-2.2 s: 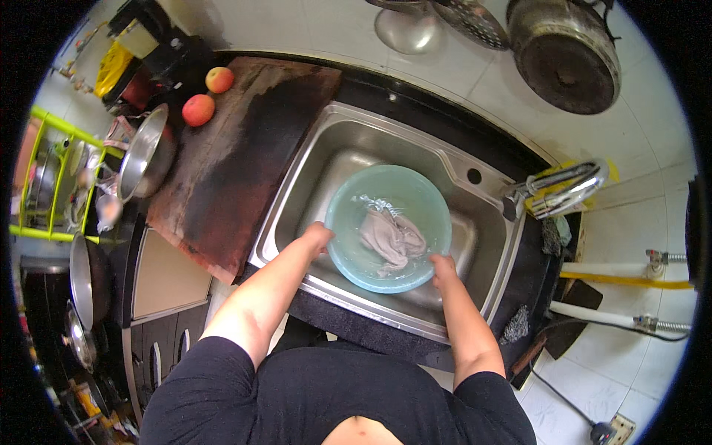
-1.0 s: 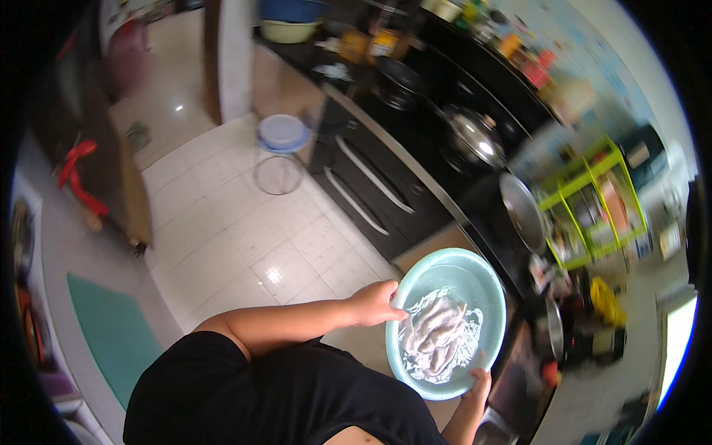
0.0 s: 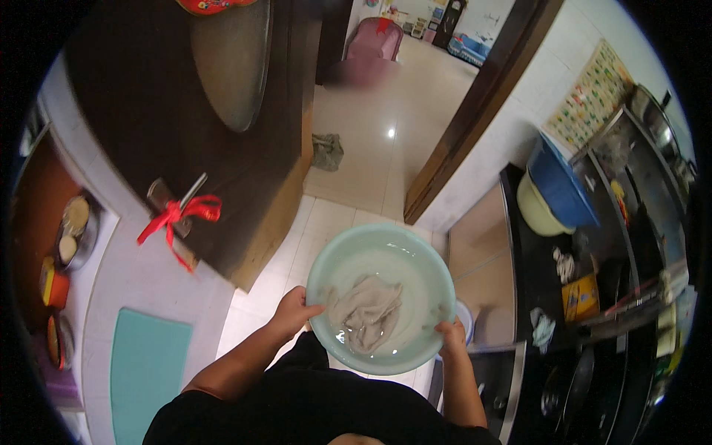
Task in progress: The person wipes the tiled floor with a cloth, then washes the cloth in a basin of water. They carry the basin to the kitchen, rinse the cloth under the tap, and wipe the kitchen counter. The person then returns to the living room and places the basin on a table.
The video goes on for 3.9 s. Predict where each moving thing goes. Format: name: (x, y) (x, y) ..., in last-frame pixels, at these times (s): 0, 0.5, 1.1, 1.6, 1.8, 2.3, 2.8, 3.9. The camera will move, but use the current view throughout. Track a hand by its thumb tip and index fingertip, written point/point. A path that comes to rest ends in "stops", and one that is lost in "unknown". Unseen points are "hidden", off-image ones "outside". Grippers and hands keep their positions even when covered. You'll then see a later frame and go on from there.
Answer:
light teal plastic basin with cloth: (380, 298) (404, 166) (409, 101) (425, 80) (429, 71) (445, 61) (459, 57) (486, 54)
left hand: (323, 307)/(317, 299) (364, 164)/(362, 161) (383, 99)/(380, 98) (405, 72)/(403, 74) (409, 65)/(408, 66) (428, 55)/(428, 56) (445, 52)/(445, 53) (475, 46)/(477, 49)
right hand: (437, 327)/(435, 310) (447, 189)/(445, 186) (440, 117)/(438, 117) (447, 94)/(448, 95) (449, 82)/(448, 83) (460, 70)/(460, 72) (472, 65)/(472, 66) (494, 61)/(494, 62)

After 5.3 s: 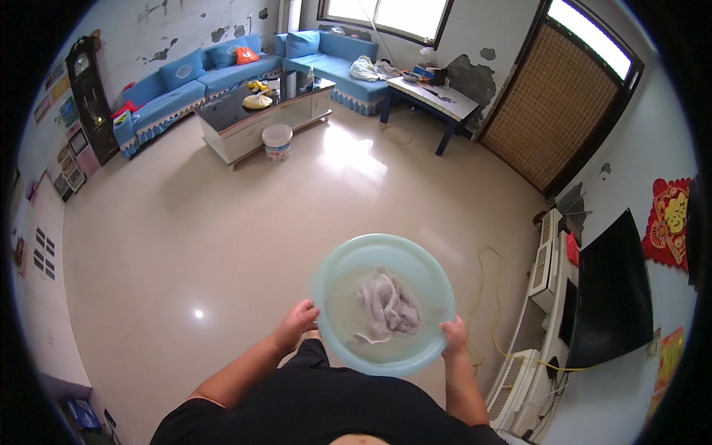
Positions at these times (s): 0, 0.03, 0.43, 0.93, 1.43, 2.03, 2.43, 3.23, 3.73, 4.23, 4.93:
light teal plastic basin with cloth: (385, 305) (387, 291) (416, 194) (432, 131) (439, 107) (440, 87) (437, 83) (434, 91) (434, 93) (429, 90) (429, 90)
left hand: (317, 308)/(327, 306) (323, 297)/(331, 294) (378, 199)/(378, 195) (404, 134)/(403, 133) (419, 108)/(419, 109) (422, 90)/(421, 91) (422, 83)/(422, 85) (417, 95)/(418, 99) (421, 97)/(418, 101) (390, 110)/(387, 114) (366, 133)/(366, 137)
right hand: (442, 325)/(437, 313) (443, 317)/(439, 305) (460, 235)/(457, 229) (462, 166)/(461, 164) (465, 140)/(465, 139) (459, 108)/(459, 108) (455, 103)/(456, 104) (446, 105)/(447, 106) (447, 108)/(449, 110) (431, 90)/(432, 88) (374, 90)/(372, 91)

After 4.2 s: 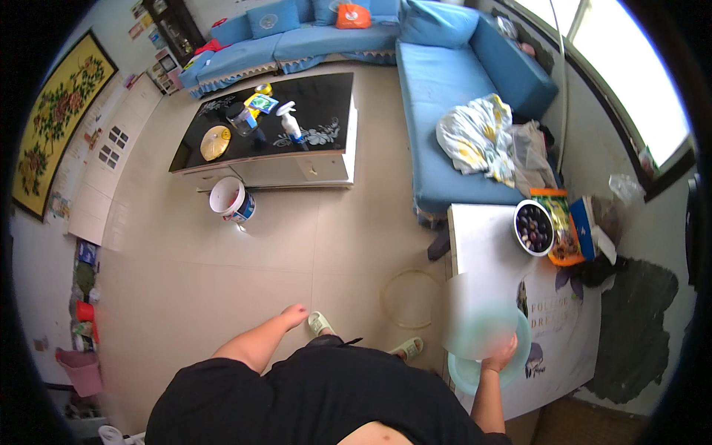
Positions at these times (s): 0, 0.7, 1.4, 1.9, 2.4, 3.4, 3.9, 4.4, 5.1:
black-topped coffee table: (273, 125) (273, 125) (273, 125) (273, 125) (273, 125) (273, 125) (260, 136) stops
left hand: (310, 314)/(309, 311) (232, 313)/(234, 316) (201, 257)/(205, 260) (178, 212)/(180, 214) (194, 188)/(195, 192) (188, 172)/(190, 178) (180, 178)/(186, 192) (177, 175)/(186, 181) (182, 184)/(192, 191)
right hand: (495, 337)/(506, 332) (344, 240)/(346, 237) (258, 153)/(262, 155) (261, 156)/(266, 159) (279, 153)/(282, 156) (266, 170)/(269, 173) (271, 164)/(271, 184) (270, 150)/(271, 161) (283, 140)/(286, 155)

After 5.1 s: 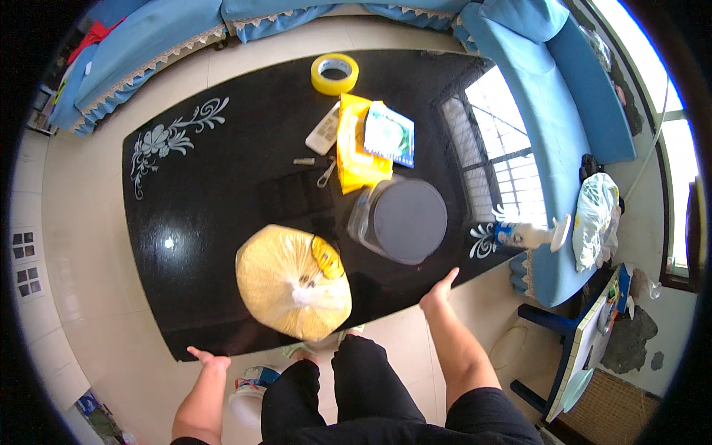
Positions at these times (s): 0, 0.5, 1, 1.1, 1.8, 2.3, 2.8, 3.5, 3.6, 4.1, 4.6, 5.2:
black-topped coffee table: (323, 189) (314, 184) (308, 201) (310, 198) (310, 176) (311, 164) (327, 169) (283, 196) (276, 195) (270, 184) (277, 161) (279, 164)
left hand: (188, 346)/(210, 339) (205, 341)/(222, 339) (211, 350)/(226, 354) (211, 348)/(227, 350) (216, 355)/(235, 345) (218, 360)/(239, 353) (225, 346)/(240, 333) (233, 348)/(253, 341) (233, 349)/(250, 337) (240, 351)/(258, 338) (239, 353)/(260, 344) (237, 352)/(265, 341)
right hand: (459, 266)/(437, 272) (462, 238)/(443, 249) (461, 233)/(441, 248) (460, 230)/(442, 245) (461, 236)/(444, 250) (464, 248)/(432, 248) (460, 204)/(441, 215) (457, 190)/(446, 204) stops

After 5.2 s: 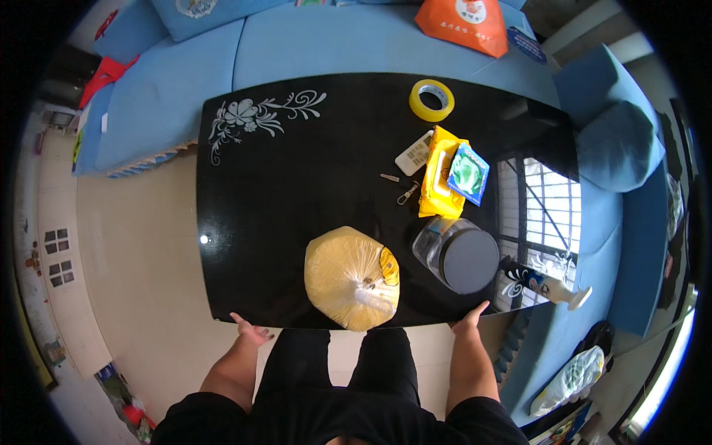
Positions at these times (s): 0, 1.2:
black-topped coffee table: (378, 195) (456, 440)
left hand: (232, 312)/(261, 316) outside
right hand: (487, 301)/(467, 305) outside

